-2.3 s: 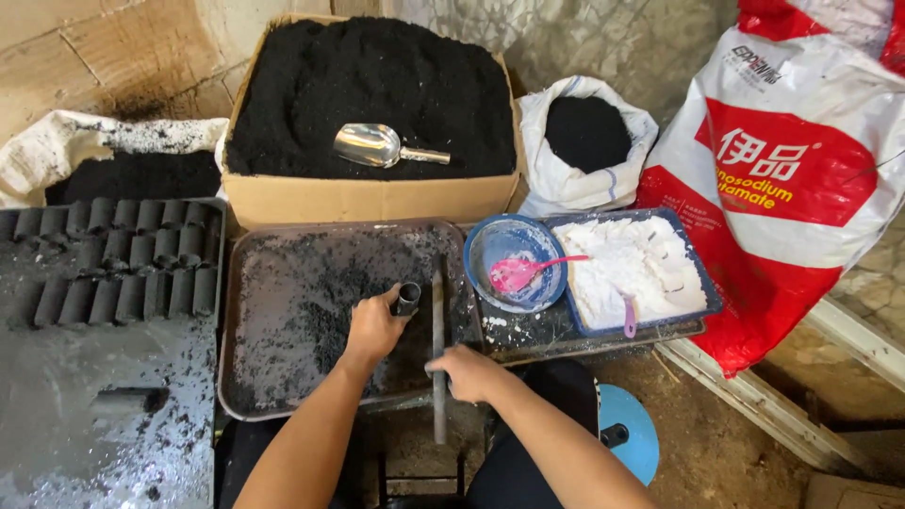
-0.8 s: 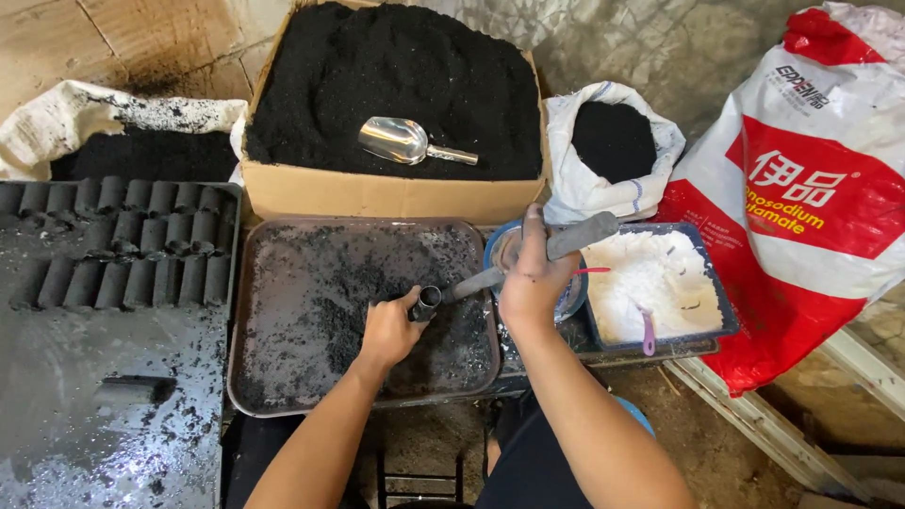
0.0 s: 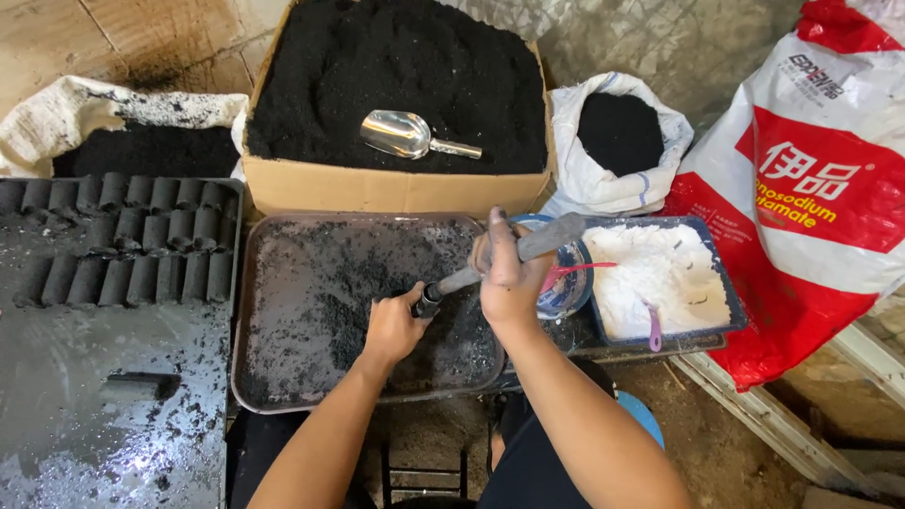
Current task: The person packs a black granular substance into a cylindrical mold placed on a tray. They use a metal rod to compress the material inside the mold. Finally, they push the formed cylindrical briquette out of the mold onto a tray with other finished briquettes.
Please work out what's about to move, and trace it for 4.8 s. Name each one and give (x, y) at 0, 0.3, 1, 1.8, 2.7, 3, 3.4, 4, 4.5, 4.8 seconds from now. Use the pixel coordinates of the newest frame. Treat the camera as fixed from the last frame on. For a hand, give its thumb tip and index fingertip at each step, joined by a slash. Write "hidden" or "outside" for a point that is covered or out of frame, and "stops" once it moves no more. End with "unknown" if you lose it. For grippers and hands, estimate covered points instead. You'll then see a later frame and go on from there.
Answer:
gray metal rod: (502, 259) (487, 263) (485, 247) (474, 226) (461, 220) (457, 218) (471, 240) (487, 250) (463, 241) (458, 235)
left hand: (424, 313)/(419, 288) (425, 314)/(418, 287) (445, 306)/(432, 285) stops
right hand: (498, 213)/(485, 267) (478, 220)/(476, 271) (473, 200)/(472, 255) (455, 188)/(456, 236) (438, 192)/(441, 230) (434, 175)/(442, 219) (454, 198)/(454, 253) (475, 214)/(470, 257) (440, 209)/(443, 253) (434, 210)/(442, 249)

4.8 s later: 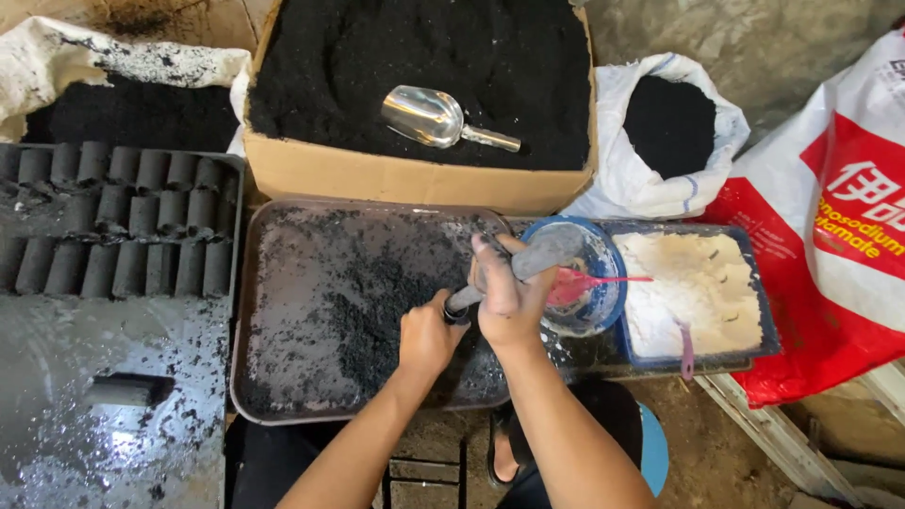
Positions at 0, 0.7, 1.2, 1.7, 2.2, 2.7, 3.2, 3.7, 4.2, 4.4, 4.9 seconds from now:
gray metal rod: (506, 274) (512, 270) (515, 274) (533, 279) (519, 280) (517, 263) (490, 285) (526, 280) (534, 270) (535, 274) (549, 300)
right hand: (479, 241)/(485, 289) (485, 241)/(496, 285) (486, 234)/(495, 289) (498, 238)/(514, 295) (484, 237)/(498, 294) (486, 233)/(505, 279) (464, 256)/(449, 266) (481, 260)/(495, 270) (507, 238)/(519, 285) (505, 247)/(506, 292) (525, 267)/(533, 311)

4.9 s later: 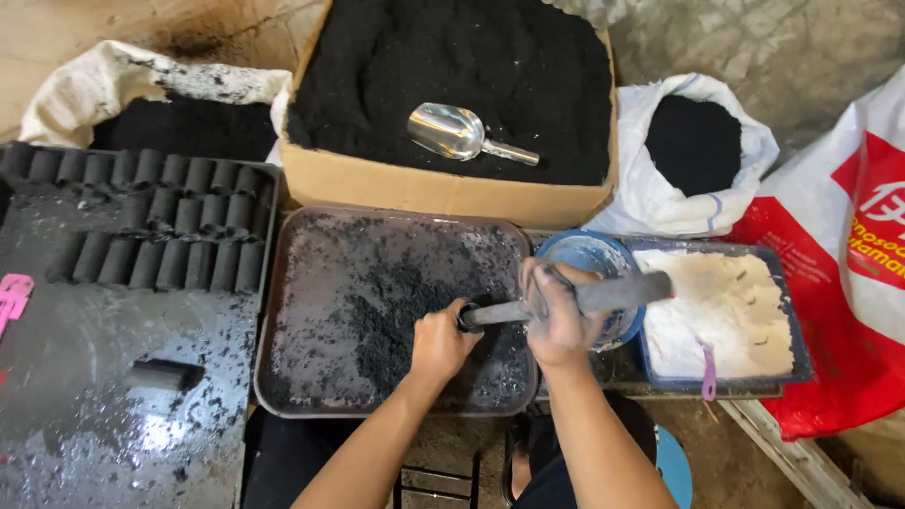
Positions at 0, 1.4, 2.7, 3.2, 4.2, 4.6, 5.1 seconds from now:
gray metal rod: (557, 303) (536, 280) (543, 316) (539, 299) (521, 269) (524, 270) (536, 288)
right hand: (534, 270)/(541, 314) (509, 244)/(513, 263) (516, 276)/(513, 308) (511, 262)/(517, 278) (497, 238)/(507, 252) (488, 239)/(495, 261) (512, 255)/(519, 287)

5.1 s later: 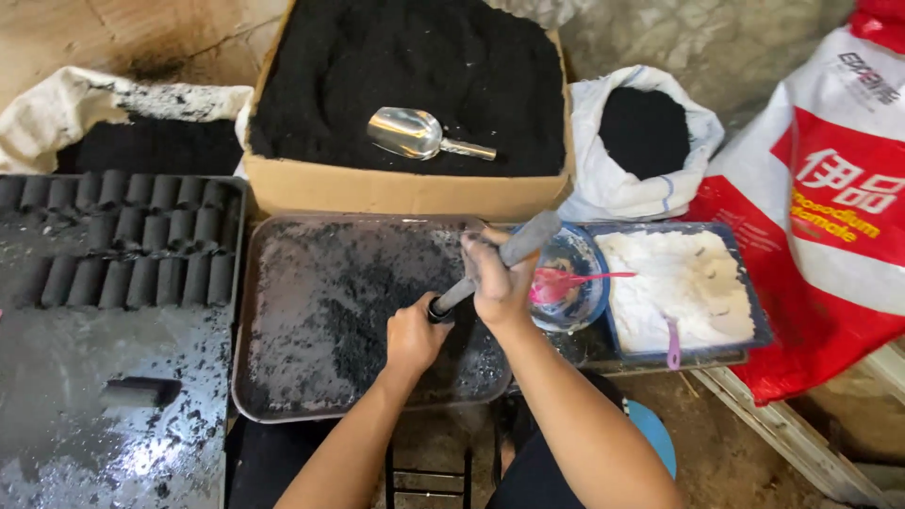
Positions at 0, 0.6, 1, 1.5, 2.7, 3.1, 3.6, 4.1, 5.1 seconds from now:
gray metal rod: (491, 267) (495, 266) (475, 262) (484, 253) (468, 255) (485, 256) (474, 247) (508, 246) (504, 291)
right hand: (466, 238)/(475, 267) (469, 239)/(485, 274) (435, 249)/(447, 271) (448, 241)/(458, 250) (434, 239)/(453, 270) (460, 236)/(479, 261) (443, 242)/(452, 252) (477, 232)/(480, 244) (468, 271)/(481, 272)

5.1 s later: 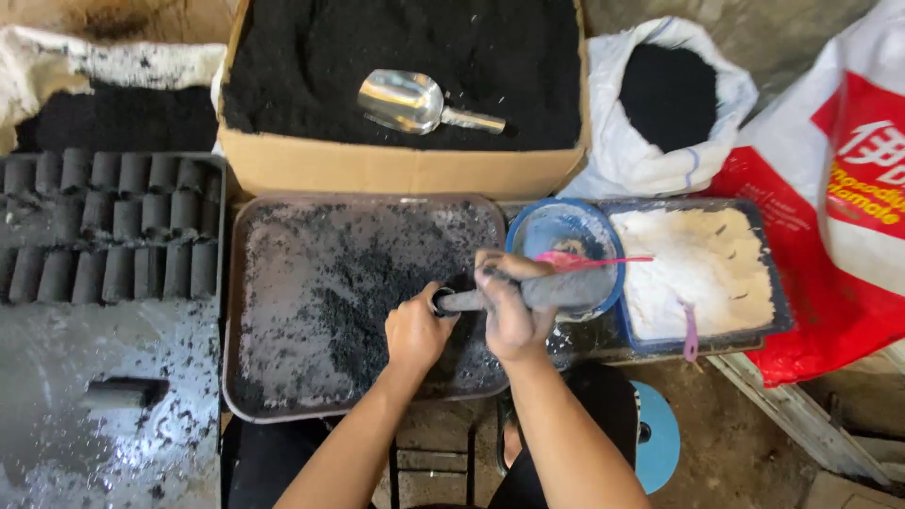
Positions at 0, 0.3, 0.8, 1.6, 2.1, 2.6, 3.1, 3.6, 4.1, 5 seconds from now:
gray metal rod: (516, 294) (519, 333) (490, 300) (490, 258) (482, 256) (468, 272) (497, 257) (459, 232) (479, 236) (498, 265)
right hand: (476, 270)/(490, 273) (479, 295)/(494, 318) (444, 278)/(461, 286) (451, 238)/(465, 247) (435, 242)/(453, 251) (416, 252)/(444, 285) (461, 237)/(467, 246) (416, 228)/(458, 255) (439, 244)/(458, 261) (444, 255)/(476, 263)

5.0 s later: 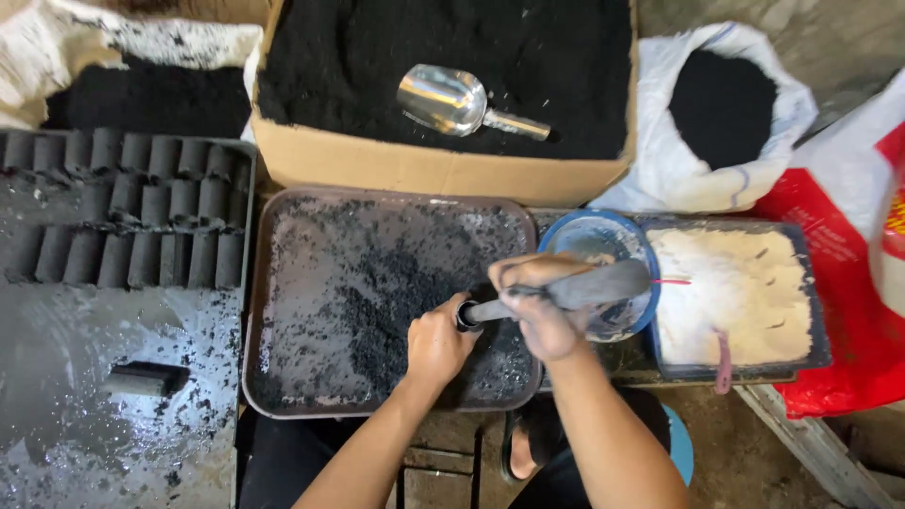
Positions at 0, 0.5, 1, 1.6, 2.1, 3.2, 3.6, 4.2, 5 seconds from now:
gray metal rod: (544, 297) (556, 304) (533, 315) (522, 306) (533, 295) (582, 316) (557, 306) (541, 295) (559, 346)
right hand: (486, 280)/(520, 292) (505, 283)/(516, 292) (492, 300)/(507, 311) (473, 291)/(490, 293) (493, 278)/(496, 280) (549, 288)/(568, 318) (518, 282)/(530, 309) (487, 272)/(510, 280) (509, 321)/(525, 339)

